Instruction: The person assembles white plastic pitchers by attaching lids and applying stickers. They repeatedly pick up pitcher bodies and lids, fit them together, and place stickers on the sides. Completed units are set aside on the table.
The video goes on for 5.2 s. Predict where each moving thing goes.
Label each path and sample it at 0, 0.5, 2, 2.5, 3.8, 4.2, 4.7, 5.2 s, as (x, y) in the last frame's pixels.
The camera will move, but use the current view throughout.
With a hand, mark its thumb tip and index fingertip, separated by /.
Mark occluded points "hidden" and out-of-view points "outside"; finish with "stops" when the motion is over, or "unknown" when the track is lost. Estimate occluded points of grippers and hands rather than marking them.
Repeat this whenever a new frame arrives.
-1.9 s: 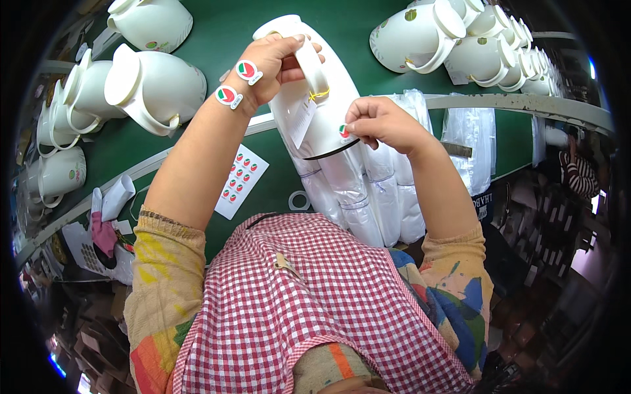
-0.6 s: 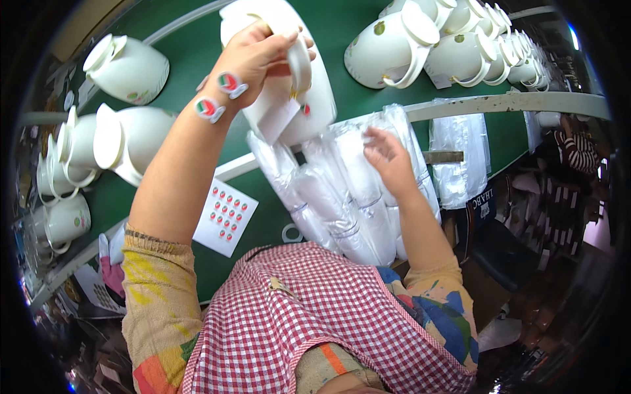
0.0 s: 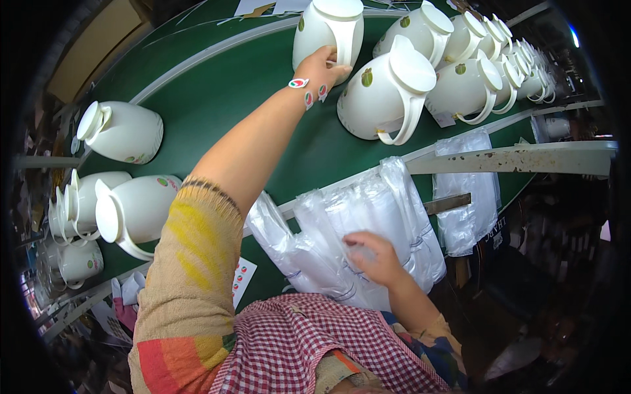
white plastic pitcher: (140, 210) (140, 210) (140, 210) (149, 203) (211, 219) (211, 218) (214, 216) (282, 80)
left hand: (342, 65)/(336, 57) (268, 180)/(268, 167) (221, 237)/(223, 227) (136, 206)/(142, 194) (177, 182)/(191, 171) (178, 182)/(192, 173) (179, 186)/(193, 176) (309, 121)/(308, 115)
right hand: (350, 254)/(348, 237) (245, 252)/(238, 243) (211, 292)/(207, 290) (243, 254)/(243, 253) (235, 235)/(237, 234) (235, 236)/(239, 234) (244, 247)/(245, 197) (314, 253)/(313, 233)

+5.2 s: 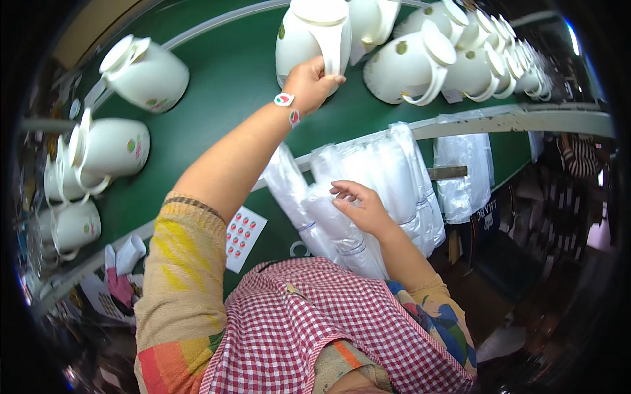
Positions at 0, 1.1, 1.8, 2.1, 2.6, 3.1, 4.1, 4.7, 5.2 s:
white plastic pitcher: (313, 41) (346, 55) stops
white plastic pitcher: (147, 74) (149, 72) (201, 245) (212, 306) (203, 329) (189, 320) (189, 315) (195, 306) (190, 313)
left hand: (337, 79)/(335, 74) (122, 77)/(122, 58) (209, 226)/(200, 213) (225, 290)/(213, 279) (214, 316)/(200, 309) (200, 304)/(189, 294) (204, 297)/(193, 287) stops
right hand: (334, 203)/(332, 185) (144, 85)/(137, 47) (252, 217)/(215, 170) (255, 277)/(214, 260) (246, 293)/(193, 298) (244, 292)/(193, 285) (242, 308)/(195, 261) (239, 282)/(220, 233) (223, 280)/(210, 228)

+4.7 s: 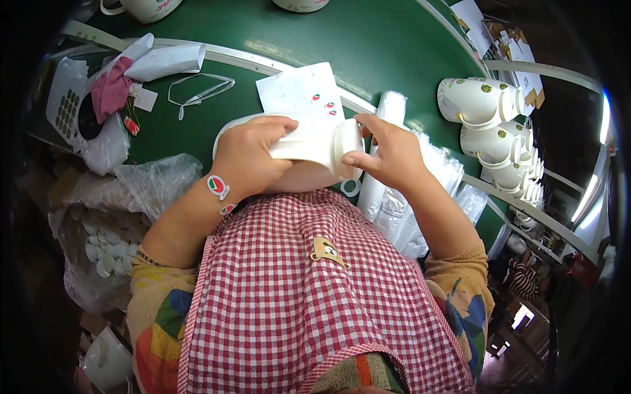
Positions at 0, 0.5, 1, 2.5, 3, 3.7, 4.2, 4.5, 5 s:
white plastic pitcher: (294, 153) (293, 154) (295, 153) (375, 72) (381, 77) (372, 96) (380, 100) (380, 99) (436, 73)
red and green sticker: hidden hidden hidden (368, 140) (420, 128) (384, 134) (382, 121) (381, 121) (429, 102)
left hand: (289, 152)/(286, 136) (286, 152)/(285, 133) (284, 154)/(282, 138) (405, 82)/(397, 84) (410, 52)/(407, 56) (393, 49)/(393, 54) (396, 52)/(401, 63) (397, 52)/(403, 64) (465, 79)/(463, 67)
right hand: (345, 166)/(359, 115) (363, 150)/(374, 105) (342, 182)/(346, 119) (377, 143)/(379, 136) (423, 133)/(423, 129) (389, 132)/(387, 132) (387, 120)/(385, 120) (384, 120)/(390, 118) (412, 151)/(418, 137)

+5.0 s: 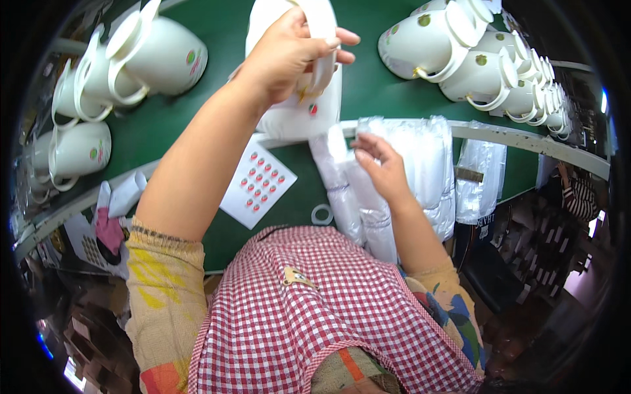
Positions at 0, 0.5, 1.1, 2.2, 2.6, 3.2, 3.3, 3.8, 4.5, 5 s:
white plastic pitcher: (296, 69) outside outside stops
white plastic pitcher: (160, 55) (160, 55) (164, 54) (291, 199) (294, 196) (289, 199) (289, 201) (287, 203) (286, 198) (298, 196)
red and green sticker: hidden hidden hidden (201, 273) (201, 273) (201, 273) (201, 273) (201, 273) (201, 273) (249, 293)
left hand: (340, 42)/(334, 25) (398, 14)/outside (130, 84)/(126, 79) (266, 213)/(259, 202) (271, 210)/(262, 202) (269, 214)/(260, 202) (269, 215)/(261, 202) (272, 217)/(260, 209) (290, 228)/(283, 199) (324, 226)/(322, 194)
right hand: (352, 159)/(356, 135) (369, 182)/(367, 163) (288, 135)/(278, 114) (335, 224)/(298, 177) (342, 199)/(343, 145) (352, 197)/(339, 149) (336, 215)/(317, 163) (327, 230)/(305, 173) (302, 176)/(289, 144) (262, 272)/(259, 261)

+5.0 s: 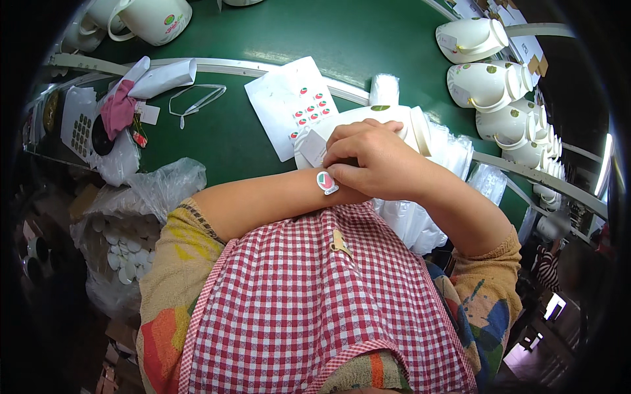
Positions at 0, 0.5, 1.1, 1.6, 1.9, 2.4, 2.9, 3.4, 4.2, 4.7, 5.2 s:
white plastic pitcher: (365, 136) (354, 129) (321, 97) (321, 96) (322, 102) (324, 101) (421, 27) (454, 52) stops
plastic-lined cardboard box of lids: (126, 241) (126, 241) (126, 241) (126, 241) (126, 241) (126, 241) (126, 241) (126, 241) (126, 241) (139, 267) (150, 263)
red and green sticker: (326, 182) (320, 178) (340, 141) (330, 125) (332, 123) (331, 120) hidden hidden hidden hidden hidden
left hand: (388, 163)/(397, 136) (381, 155)/(390, 121) (324, 51)/(321, 45) (330, 51)/(327, 46) (331, 57)/(328, 51) (332, 57)/(329, 51) (444, 35)/(440, 16) (436, 82)/(438, 61) (169, 260)/(168, 260) (161, 300)/(155, 309) (187, 303)/(182, 303)
right hand: (339, 170)/(333, 164) (338, 173)/(333, 165) (343, 140)/(340, 141) (333, 125)/(331, 125) (336, 123)/(336, 124) (330, 128)/(357, 92) (382, 142)/(383, 126) (401, 143)/(403, 129) (285, 174)/(269, 156) (200, 207)/(184, 199) (191, 188)/(190, 180)

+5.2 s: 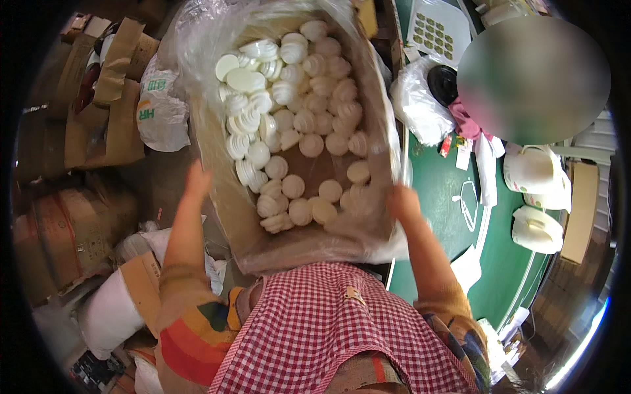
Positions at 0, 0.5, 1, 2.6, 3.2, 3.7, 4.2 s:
white plastic pitcher: (556, 203) (556, 203) (556, 203) (556, 203) (556, 203) (556, 203) (541, 190)
plastic-lined cardboard box of lids: (294, 138) (295, 154) (293, 125) stops
white screw lid: hidden hidden hidden (353, 158) (540, 198) (556, 179) hidden
white screw lid: hidden hidden hidden (406, 151) (556, 256) (555, 241) (486, 310)
white screw lid: hidden hidden hidden (396, 140) (552, 248) (551, 234) (546, 233)
left hand: (209, 170)/(204, 160) (201, 154)/(197, 142) (294, 147)/(305, 122) (327, 157)/(371, 134) (550, 195)/(542, 183) (549, 184)/(558, 178) (549, 174)/(552, 168)
right hand: (390, 197)/(393, 191) (396, 182)/(402, 173) (325, 136)/(337, 111) (425, 171)/(400, 137) (558, 266)/(562, 258) (561, 253)/(560, 244) (493, 322)/(489, 306)

